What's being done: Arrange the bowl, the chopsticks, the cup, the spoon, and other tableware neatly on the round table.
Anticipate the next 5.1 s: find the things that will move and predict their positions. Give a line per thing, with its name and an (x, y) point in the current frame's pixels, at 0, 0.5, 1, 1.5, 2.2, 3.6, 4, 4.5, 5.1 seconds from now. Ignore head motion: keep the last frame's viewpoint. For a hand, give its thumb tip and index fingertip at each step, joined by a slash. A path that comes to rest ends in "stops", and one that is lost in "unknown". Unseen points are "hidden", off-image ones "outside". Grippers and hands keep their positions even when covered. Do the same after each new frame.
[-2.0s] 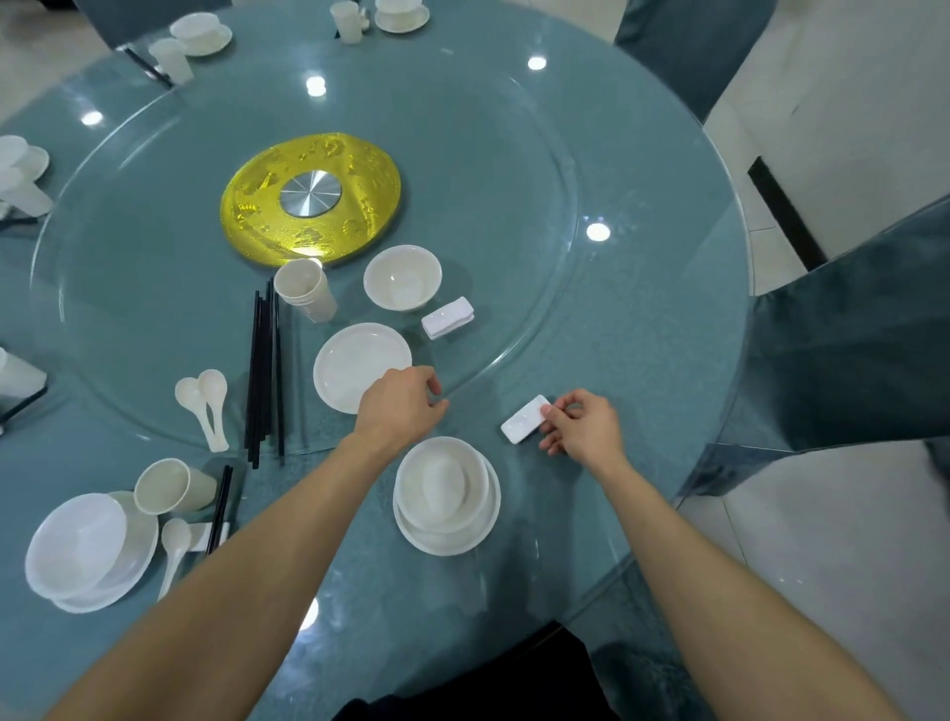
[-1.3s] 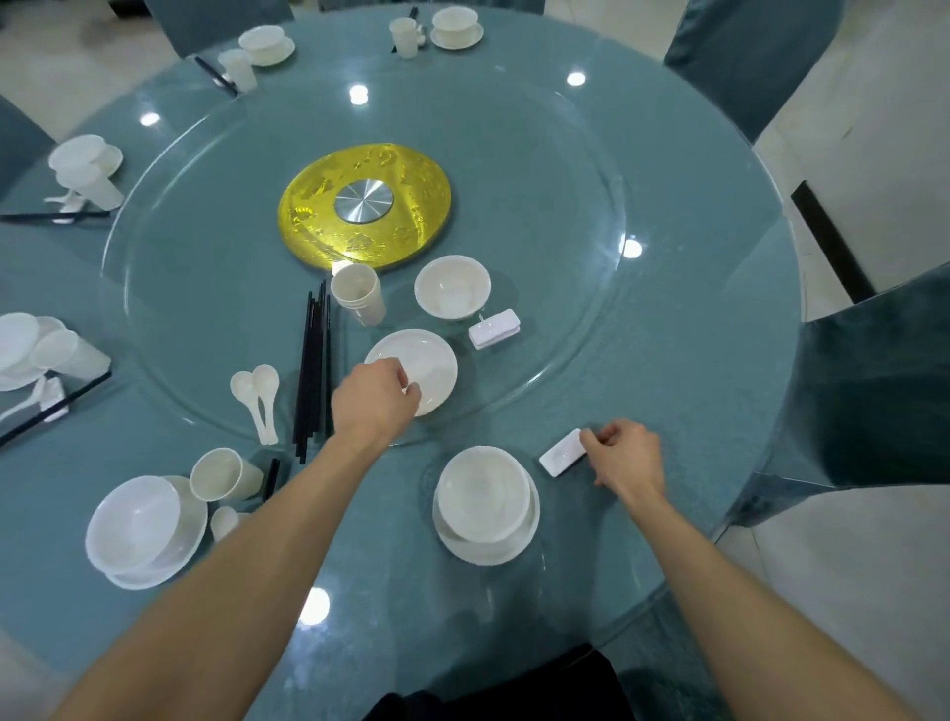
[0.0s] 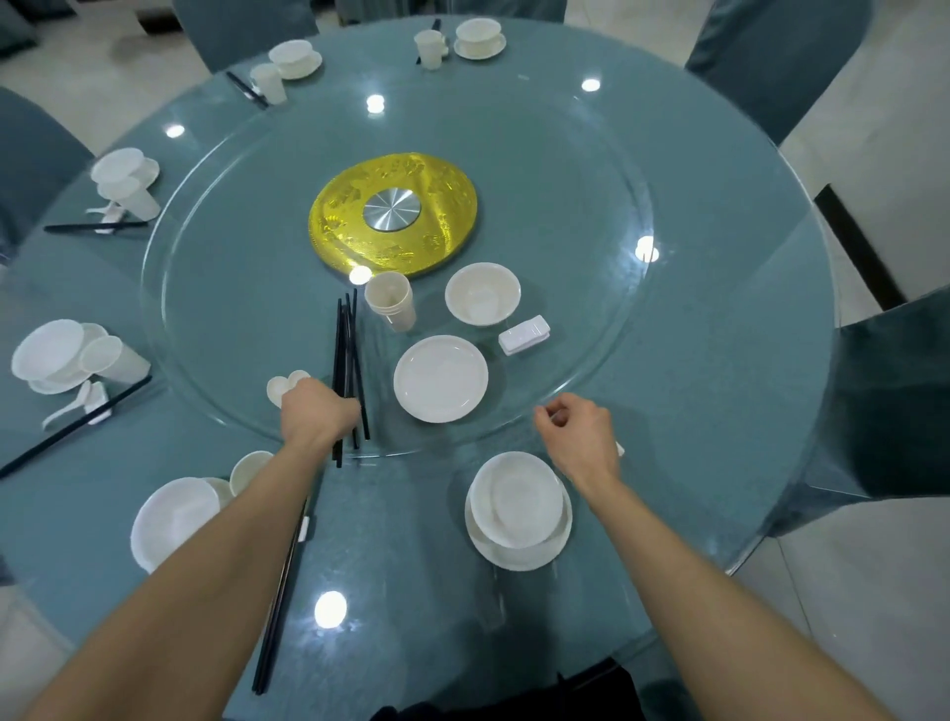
pair of black chopsticks: (338, 372) (430, 365) (572, 378) (608, 387) (632, 405) (640, 468) (628, 455) (629, 462) (630, 470)
left hand: (338, 414)/(329, 413) (417, 431)/(419, 440) (540, 458)/(532, 465) (580, 474)/(567, 473) (587, 465)/(578, 458) (561, 436)/(557, 435) (522, 417)/(520, 417) (315, 397)/(298, 403) (310, 415)/(291, 420)
right hand: (541, 409)/(543, 424) (438, 378)/(434, 388) (563, 378)/(566, 379) (594, 383)/(598, 384) (614, 407)/(618, 411) (639, 483)/(639, 479) (616, 464)/(636, 461) (522, 400)/(541, 388) (495, 401)/(508, 390)

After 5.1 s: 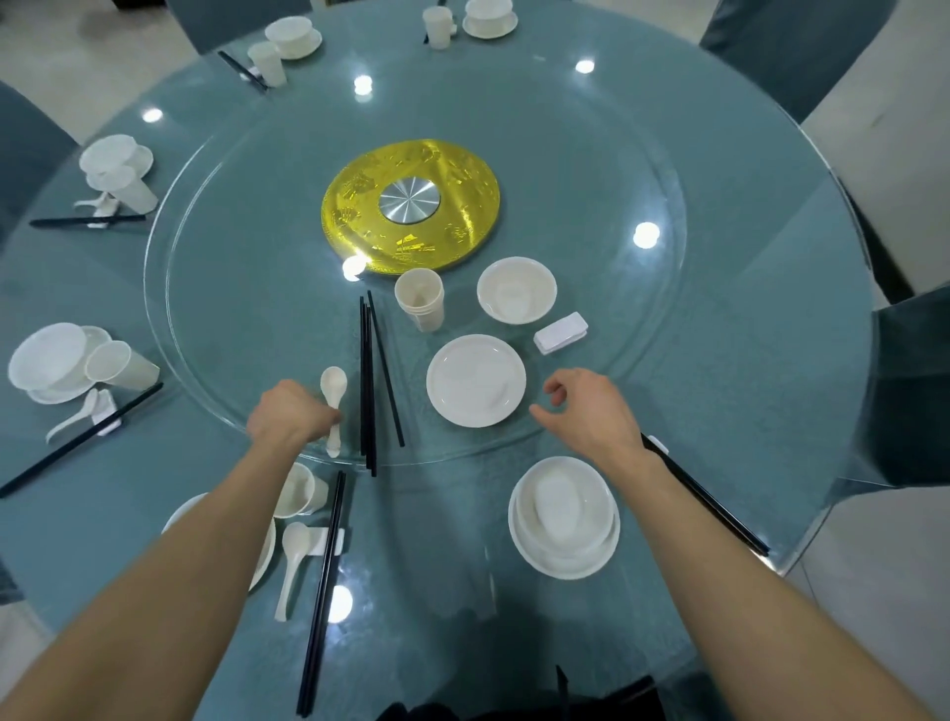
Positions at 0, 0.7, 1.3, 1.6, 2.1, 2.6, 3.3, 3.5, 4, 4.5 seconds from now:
white ceramic spoon: hidden (477, 365) (638, 466) (635, 473) (637, 471) (641, 478) stops
white cup: (426, 315) (426, 315) (426, 315) (426, 315) (426, 315) (426, 315) (428, 315) (426, 314) (475, 297) (566, 323)
stack of white cups: (420, 296) (420, 296) (420, 296) (420, 296) (420, 296) (420, 296) (423, 295) (419, 296) (452, 283) (445, 275)
left hand: (336, 420)/(317, 425) (495, 394)/(488, 401) (557, 411)/(549, 411) (550, 417)/(542, 414) (540, 413)/(532, 408) (540, 411)/(533, 407) (443, 328)/(409, 295) (440, 320)/(397, 258) (468, 286)/(443, 269) (463, 279)/(434, 254)
right hand: (536, 404)/(548, 391) (507, 410)/(517, 411) (674, 501)/(675, 509) (679, 504)/(673, 512) (683, 511)/(677, 517) (692, 517)/(684, 519) (626, 420)/(630, 434) (597, 399)/(598, 408) (504, 363)/(527, 304) (557, 346)/(579, 305)

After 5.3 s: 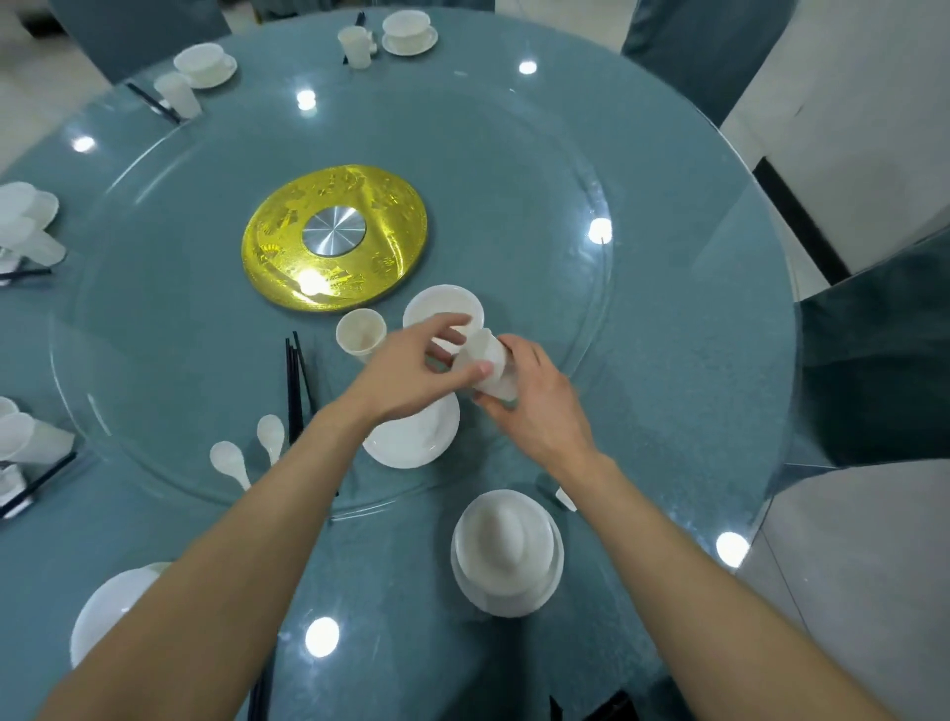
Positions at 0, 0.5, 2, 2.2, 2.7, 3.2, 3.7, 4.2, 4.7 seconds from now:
white cup: (487, 364) (505, 391) (533, 457) stops
left hand: (489, 368)/(474, 325) (526, 416)/(498, 369) (459, 392)/(422, 334) (424, 385)/(381, 314) (324, 576)/(257, 485) outside outside outside outside
right hand: (474, 390)/(496, 343) (577, 423)/(587, 382) (508, 407)/(551, 335) (491, 404)/(533, 316) (359, 594)/(380, 457) outside outside outside outside

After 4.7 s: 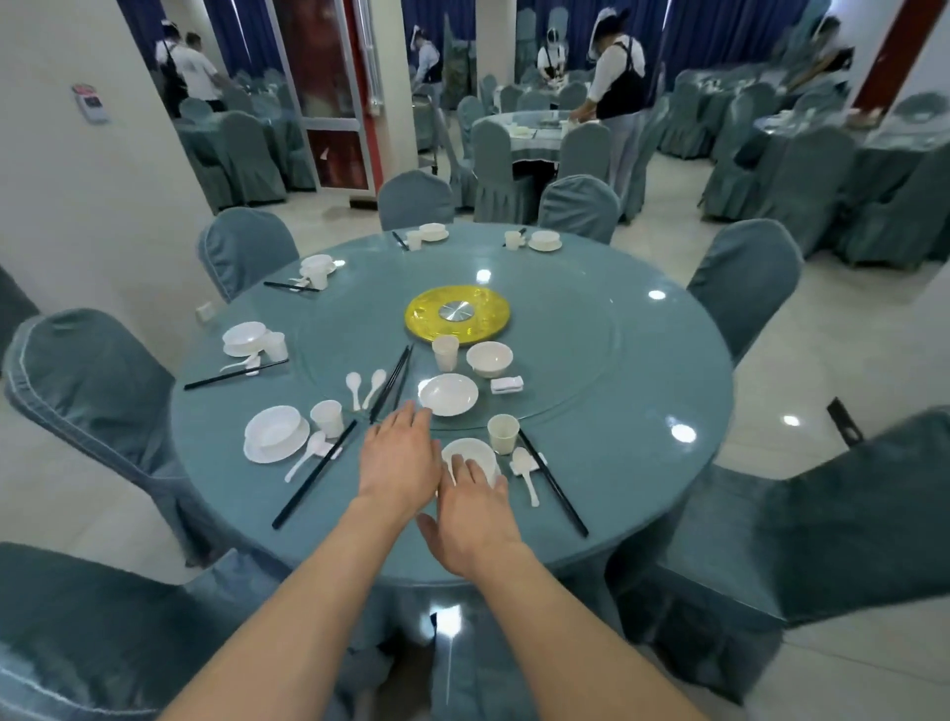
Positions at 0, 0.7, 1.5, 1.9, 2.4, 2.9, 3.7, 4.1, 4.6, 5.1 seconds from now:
left hand: (432, 441)/(424, 417) (632, 428)/(615, 401) (695, 425)/(672, 406) (689, 412)/(664, 394) (644, 387)/(623, 376) (593, 367)/(573, 358) (549, 407)/(534, 397) (546, 417)/(537, 406) (556, 409)/(548, 396) (575, 394)/(569, 387)
right hand: (423, 507)/(446, 451) (657, 468)/(672, 426) (758, 434)/(755, 398) (769, 417)/(761, 385) (710, 388)/(705, 357) (647, 362)/(641, 334) (570, 385)/(557, 366) (582, 393)/(557, 375) (591, 379)/(565, 368) (621, 367)/(599, 350)

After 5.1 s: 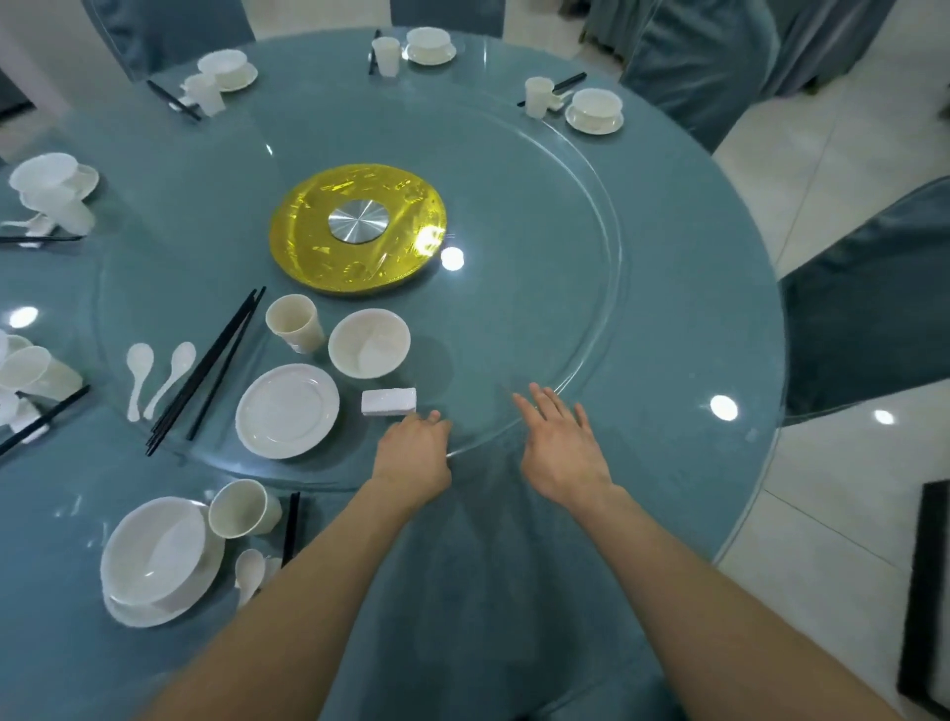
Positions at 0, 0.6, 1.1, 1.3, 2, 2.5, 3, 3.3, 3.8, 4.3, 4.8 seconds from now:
left hand: (433, 462)/(443, 435) (511, 554)/(515, 510) (564, 718)/(559, 626) outside/(575, 646) outside (749, 677)/(690, 620) (728, 511)/(675, 503) (658, 456)/(604, 455) (617, 417)/(521, 418) stops
right hand: (539, 441)/(523, 389) (683, 575)/(671, 499) (784, 708)/(766, 614) (804, 706)/(786, 610) (910, 712)/(854, 625) (860, 541)/(810, 487) (770, 413)/(721, 385) (688, 373)/(646, 351) (545, 361)/(505, 332) (534, 374)/(490, 338) (546, 363)/(499, 331)

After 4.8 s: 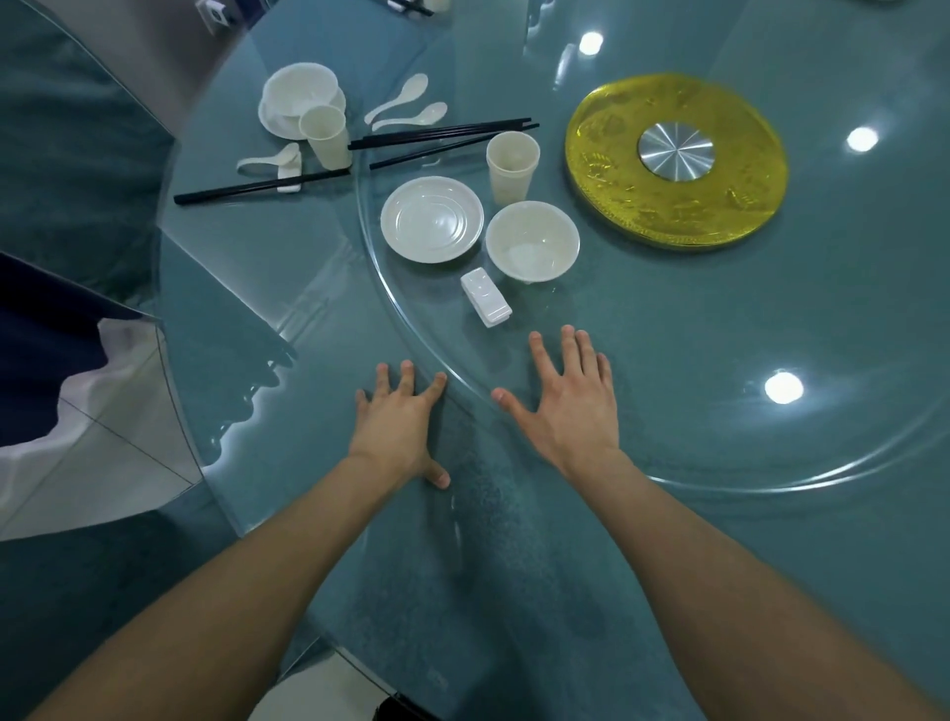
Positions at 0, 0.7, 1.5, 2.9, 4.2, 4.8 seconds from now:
small white plate: (432, 219) (432, 219) (432, 219) (520, 341) (317, 404) (312, 407)
white bowl: (531, 242) (531, 242) (531, 242) (531, 242) (531, 242) (632, 304)
left hand: (455, 485)/(441, 361) (457, 487)/(441, 361) (450, 414)/(417, 383) (471, 360)/(465, 349) (282, 430)/(261, 419) (440, 335)/(430, 311)
right hand: (499, 383)/(542, 328) (566, 424)/(593, 357) (648, 449)/(659, 376) (683, 431)/(687, 398) (376, 419)/(373, 408) (597, 328)/(659, 276)

